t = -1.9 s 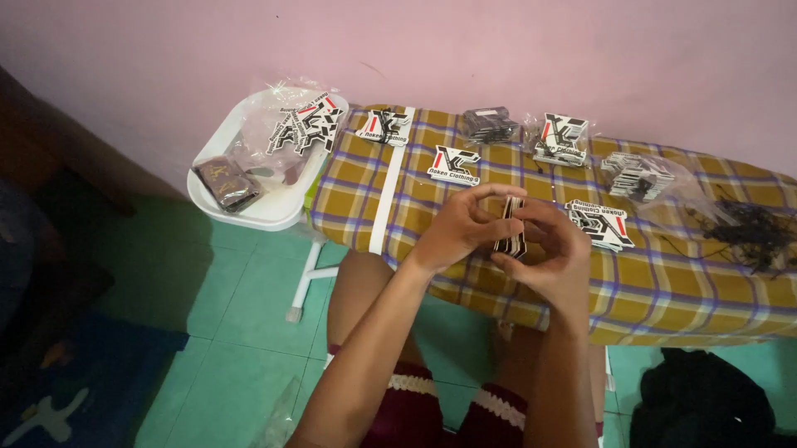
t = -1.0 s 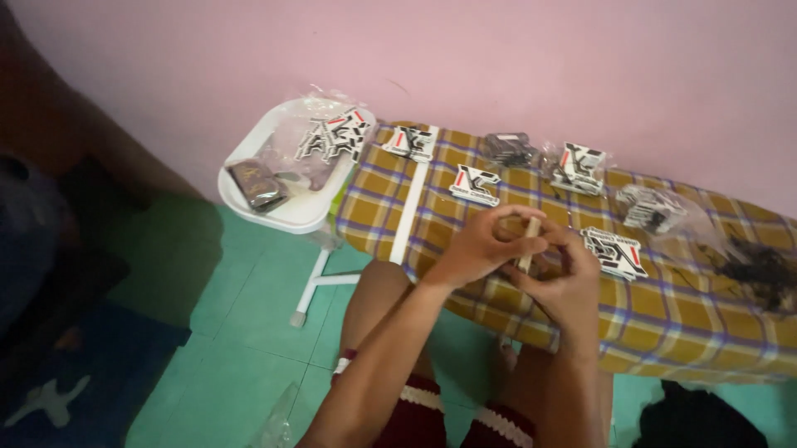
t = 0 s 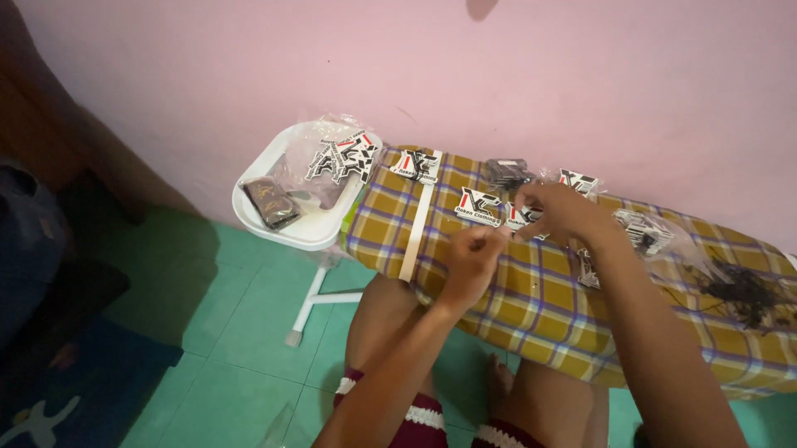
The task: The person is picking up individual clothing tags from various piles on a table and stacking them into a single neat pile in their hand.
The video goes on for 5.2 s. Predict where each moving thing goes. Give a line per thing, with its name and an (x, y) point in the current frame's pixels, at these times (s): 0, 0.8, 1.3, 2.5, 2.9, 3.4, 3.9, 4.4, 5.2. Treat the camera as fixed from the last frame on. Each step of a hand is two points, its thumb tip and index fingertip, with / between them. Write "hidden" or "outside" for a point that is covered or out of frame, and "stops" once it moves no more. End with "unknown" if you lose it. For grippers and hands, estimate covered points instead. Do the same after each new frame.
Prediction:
loose pile of logo clothing tags: (587, 268) (587, 268) (587, 268) (587, 268) (587, 268) (604, 269) (613, 269) (604, 266) (597, 270)
left hand: (506, 229)/(491, 261) (468, 223)/(497, 211) (468, 225)/(486, 210) (472, 225)/(488, 202) (471, 227)/(480, 207) (475, 219)/(493, 201) (588, 373)/(601, 325) (610, 298)/(618, 278) (555, 263)/(558, 249)
right hand: (522, 244)/(519, 211) (522, 239)/(515, 209) (521, 238)/(514, 211) (540, 240)/(527, 211) (606, 281)/(591, 242) (607, 300)/(587, 244) (606, 288)/(587, 237) (598, 282)/(588, 247) (580, 284)/(589, 258)

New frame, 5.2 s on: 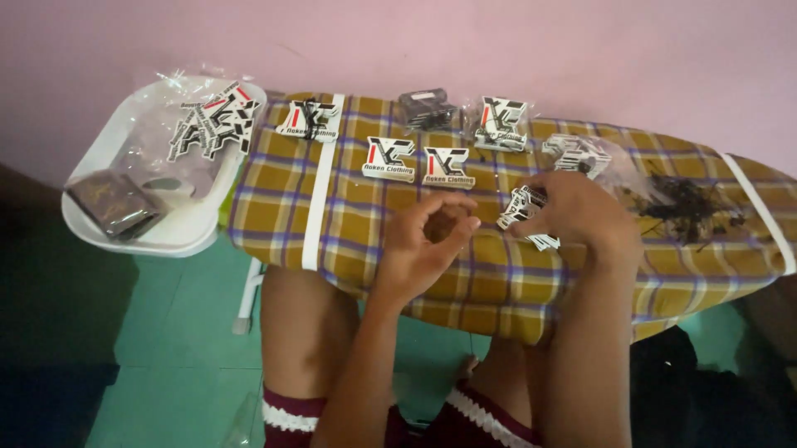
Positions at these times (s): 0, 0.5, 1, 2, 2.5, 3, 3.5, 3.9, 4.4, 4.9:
loose pile of logo clothing tags: (528, 215) (493, 252) (502, 266) (460, 214) (451, 218) (451, 217) (446, 212) (451, 216) (449, 220) (446, 221)
left hand: (472, 223)/(475, 205) (516, 303)/(488, 184) (489, 256)/(499, 179) (450, 200)/(441, 185) (449, 200)/(445, 186) (459, 201)/(451, 190) (450, 201)/(443, 187) (460, 201)/(449, 183) stops
right hand: (510, 235)/(520, 200) (471, 224)/(470, 190) (458, 198)/(464, 178) (468, 202)/(471, 172) (465, 201)/(469, 174) (468, 196)/(479, 159) (466, 195)/(480, 170) (489, 183)/(525, 134) (476, 197)/(492, 156) (474, 197)/(490, 162)

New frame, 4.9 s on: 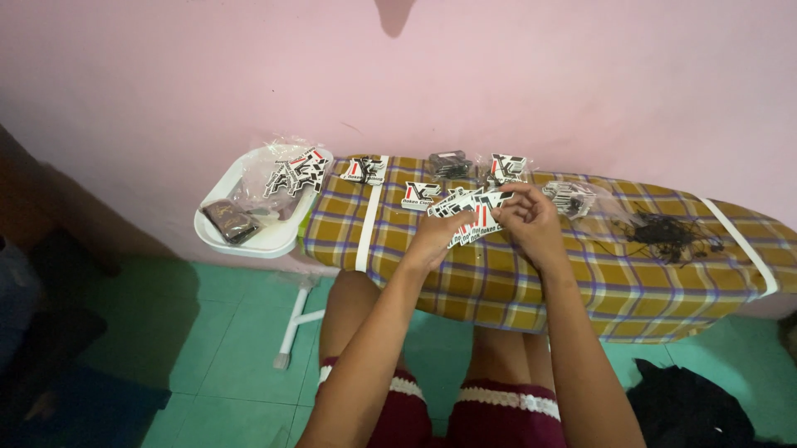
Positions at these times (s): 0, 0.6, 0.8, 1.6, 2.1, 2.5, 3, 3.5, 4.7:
loose pile of logo clothing tags: (470, 213) (431, 199) (430, 198) (428, 197) (426, 197) (458, 204) (459, 207) (429, 200) (375, 217)
small bunch of logo clothing tags: hidden (515, 203) (499, 214) (501, 210) (487, 216) (506, 202) (499, 203) (496, 202) (484, 218)
left hand: (480, 224)/(475, 212) (442, 210)/(433, 196) (437, 207)/(428, 196) (434, 205)/(428, 197) (435, 203)/(422, 196) (474, 210)/(462, 193) (477, 213)/(466, 194) (440, 201)/(427, 189) (381, 212)/(361, 195)
right hand: (491, 214)/(502, 190) (519, 203)/(518, 185) (495, 217)/(490, 200) (483, 221)/(492, 203) (478, 233)/(479, 200) (497, 211)/(506, 197) (491, 216)/(500, 203) (493, 208)/(501, 199) (479, 234)/(481, 217)

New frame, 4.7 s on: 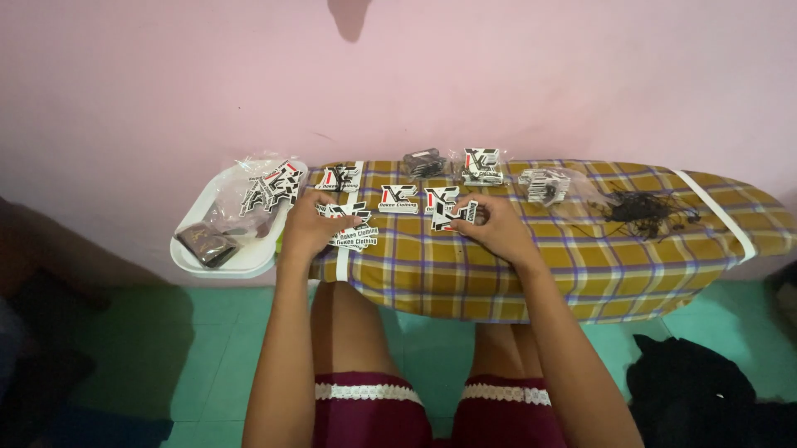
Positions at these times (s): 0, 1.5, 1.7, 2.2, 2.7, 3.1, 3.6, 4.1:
left hand: (354, 221)/(333, 206) (437, 217)/(438, 206) (435, 215)/(437, 204) (441, 222)/(447, 209) (439, 227)/(440, 205) (439, 225)/(457, 207) (436, 214)/(453, 204) (435, 221)/(442, 203)
right hand: (454, 233)/(454, 215) (459, 215)/(471, 180) (468, 213)/(482, 178) (464, 216)/(466, 189) (464, 226)/(465, 175) (459, 225)/(454, 195) stops

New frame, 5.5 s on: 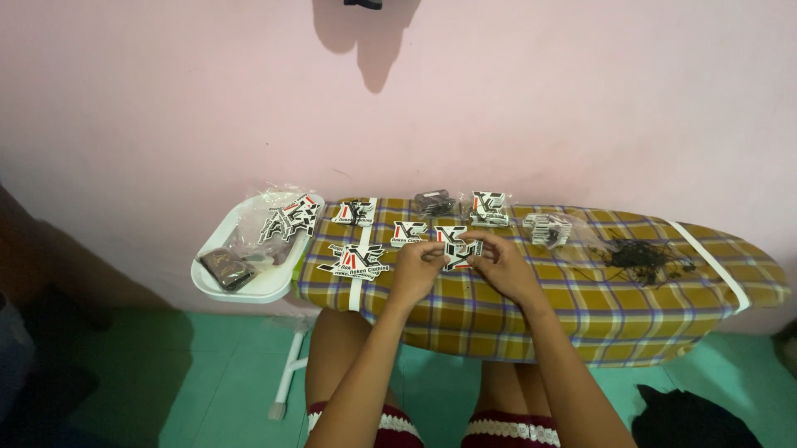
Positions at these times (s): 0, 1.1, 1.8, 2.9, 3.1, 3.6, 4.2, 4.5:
small bunch of logo clothing tags: (461, 254) (463, 253) (462, 244) (462, 247) (465, 249) (421, 241) stops
left hand: (448, 260)/(450, 247) (368, 258)/(355, 241) (414, 246)/(411, 233) (457, 260)/(449, 242) (456, 265)/(457, 243) (414, 243)/(413, 230) (419, 246)/(419, 235) (419, 244)/(419, 233)
right hand: (473, 263)/(466, 234) (471, 260)/(464, 229) (471, 257)/(467, 227) (465, 263)/(460, 235) (470, 262)/(473, 242) (478, 230)/(483, 221) (467, 262)/(440, 238) (452, 256)/(432, 230)

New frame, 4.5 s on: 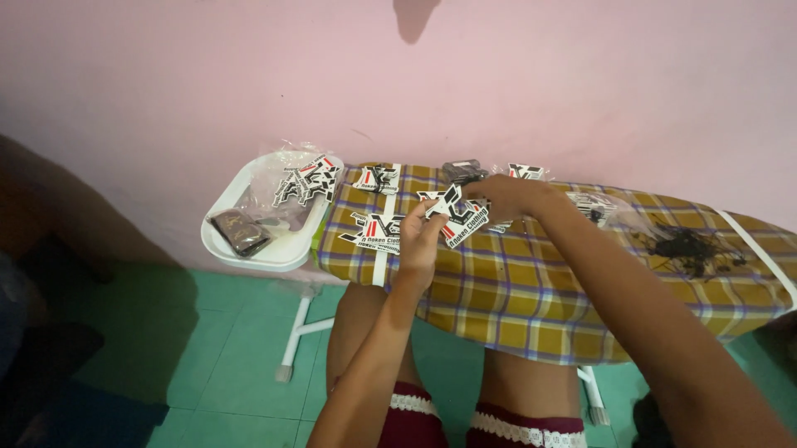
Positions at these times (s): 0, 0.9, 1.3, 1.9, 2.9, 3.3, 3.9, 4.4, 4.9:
small bunch of logo clothing tags: (457, 217) (459, 215) (475, 228) (478, 235) (485, 233) (483, 236) stops
left hand: (451, 221)/(451, 208) (448, 222)/(447, 209) (470, 231)/(475, 212) (472, 233)/(477, 216) (470, 230)/(475, 217) (475, 235)/(477, 217) (471, 234)/(474, 217) (477, 240)/(480, 226) (492, 250)/(486, 233)
right hand: (480, 234)/(460, 205) (473, 234)/(455, 198) (463, 252)/(486, 185) (467, 248)/(478, 210) (501, 225)/(507, 216) (496, 232)/(499, 217) (500, 232)/(498, 218) (497, 237)/(498, 212) (487, 236)/(491, 201)

